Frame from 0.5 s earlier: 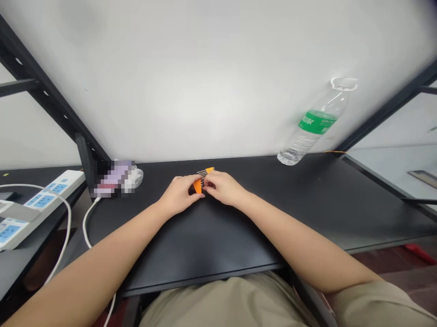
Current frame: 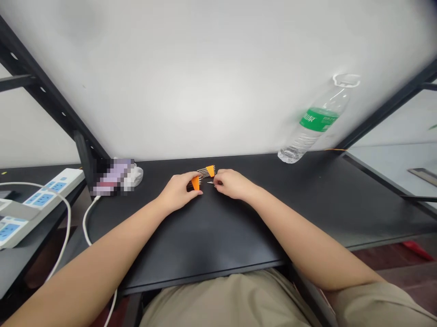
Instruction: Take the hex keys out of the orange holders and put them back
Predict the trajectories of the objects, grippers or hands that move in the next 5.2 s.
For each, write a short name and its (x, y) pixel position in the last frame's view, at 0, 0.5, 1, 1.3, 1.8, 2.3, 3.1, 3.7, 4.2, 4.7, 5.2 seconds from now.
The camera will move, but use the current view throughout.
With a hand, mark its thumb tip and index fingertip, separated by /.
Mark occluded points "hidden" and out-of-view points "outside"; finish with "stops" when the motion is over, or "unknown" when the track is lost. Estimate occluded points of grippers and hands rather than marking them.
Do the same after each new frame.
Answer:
small silver hex key: (212, 183) (209, 182) (204, 187) (205, 186) (205, 186) (205, 186) hidden hidden hidden hidden hidden
right hand: (218, 186)/(219, 189) (218, 191)/(219, 192) (211, 189)/(212, 192) (214, 187)/(213, 191) (215, 186)/(212, 190) (214, 185)/(212, 190) (217, 182)/(216, 180) (206, 188)/(201, 187) (208, 188)/(204, 189) (207, 187)/(204, 191) (221, 184)/(221, 185)

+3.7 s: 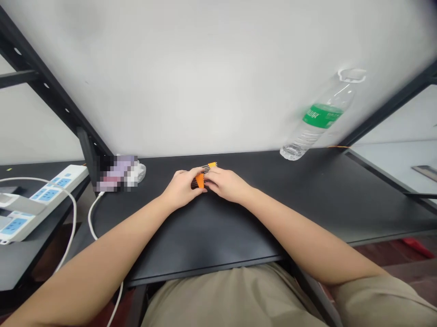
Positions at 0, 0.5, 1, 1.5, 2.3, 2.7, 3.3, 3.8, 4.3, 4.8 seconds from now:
small silver hex key: hidden hidden hidden (216, 179) (207, 182) (207, 184) hidden hidden hidden hidden
right hand: (208, 184)/(203, 183) (210, 184)/(206, 186) (208, 183)/(206, 187) (223, 180)/(222, 182) (216, 186)/(216, 189) (214, 185)/(209, 187) (208, 189)/(204, 191) (224, 191)/(224, 192) (215, 187)/(213, 190) (216, 186)/(213, 189)

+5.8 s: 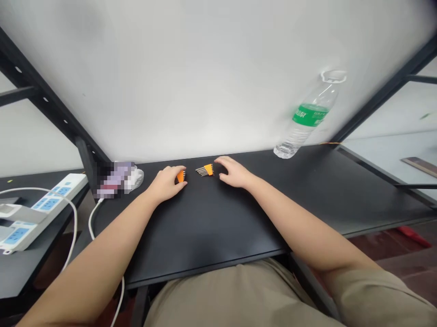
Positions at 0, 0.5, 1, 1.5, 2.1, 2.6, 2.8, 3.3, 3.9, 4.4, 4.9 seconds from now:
orange hex key holder: (209, 169) (200, 184) (200, 187) (196, 183) (198, 182) (198, 182) (196, 181) (197, 185) stops
bunch of silver hex keys: (201, 171) (203, 179) (205, 187) (204, 181) (205, 179) (204, 179) (202, 177) (205, 180) (206, 184) stops
left hand: (186, 182)/(187, 169) (197, 191)/(204, 179) (200, 195)/(202, 187) (201, 191)/(197, 183) (205, 189)/(202, 180) (205, 190)/(203, 180) (204, 189)/(197, 187) (202, 192)/(195, 191) (204, 193)/(199, 188) stops
right hand: (222, 175)/(214, 162) (209, 186)/(199, 186) (208, 189)/(201, 183) (205, 190)/(200, 177) (204, 182)/(201, 175) (200, 185)/(200, 176) (199, 183)/(200, 175) (206, 180)/(207, 176) (211, 183)/(208, 181) (208, 187)/(204, 184) (208, 190)/(205, 190)

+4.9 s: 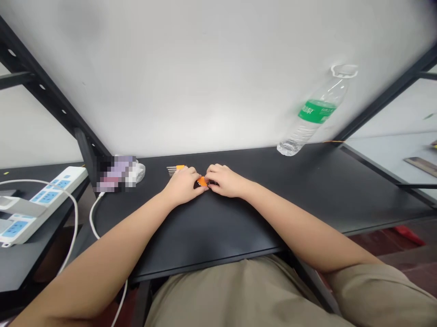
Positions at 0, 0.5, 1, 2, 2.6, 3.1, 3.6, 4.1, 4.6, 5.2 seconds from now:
orange hex key holder: (202, 182) (202, 181) (201, 182) (200, 183) (201, 185) (199, 185) (199, 177) (199, 173) (200, 176) (201, 178)
left hand: (207, 188)/(202, 185) (206, 187)/(203, 181) (206, 187)/(201, 182) (205, 188)/(198, 182) (206, 185)/(199, 181) (204, 189)/(196, 182) (204, 185)/(204, 176) (205, 176)/(203, 170) stops
right hand: (211, 186)/(208, 186) (212, 184)/(204, 180) (213, 184)/(200, 184) (211, 184)/(202, 177) (210, 182)/(201, 175) (212, 176)/(202, 168) (212, 183)/(205, 177) (210, 180)/(207, 177) (208, 182)/(206, 181) (211, 187)/(210, 183)

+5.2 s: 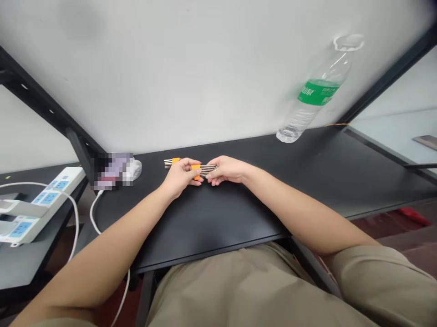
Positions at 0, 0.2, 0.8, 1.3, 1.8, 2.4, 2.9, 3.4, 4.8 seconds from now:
bunch of silver hex keys: (208, 170) (208, 170) (212, 170) (215, 170) (218, 171) (216, 172) (217, 171) (213, 170) (213, 166)
left hand: (203, 170)/(200, 165) (203, 172)/(199, 167) (198, 170)/(196, 167) (199, 172)/(198, 168) (199, 183)/(209, 173) (202, 185)/(213, 176) (201, 184)/(213, 175) (200, 182)/(211, 171) (196, 182)/(207, 171)
right hand: (206, 180)/(205, 176) (207, 179)/(207, 175) (211, 169)/(214, 170) (213, 168)/(219, 169) (225, 172)/(225, 168) (220, 177)/(224, 173) (222, 168)/(221, 165) (220, 166)/(214, 165) (227, 174)/(227, 175)

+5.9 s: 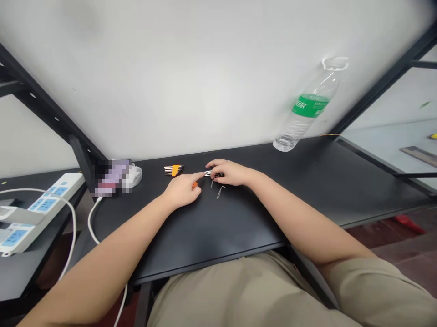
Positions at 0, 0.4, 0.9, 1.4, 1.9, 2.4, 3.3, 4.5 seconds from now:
orange hex key holder: (195, 185) (194, 185) (192, 179) (193, 178) (193, 177) (193, 178) (193, 177) (191, 174)
left hand: (196, 187)/(205, 174) (196, 187)/(204, 174) (197, 179)/(197, 174) (198, 178)/(198, 174) (198, 179)/(199, 174) (198, 179)/(199, 174) (198, 177)/(198, 171) (194, 174)/(196, 166)
right hand: (219, 180)/(214, 183) (219, 172)/(215, 172) (223, 185)/(222, 190) (217, 175)/(216, 179) (220, 172)/(218, 174) (219, 168)/(215, 166) (218, 179)/(214, 181) (228, 172)/(226, 172)

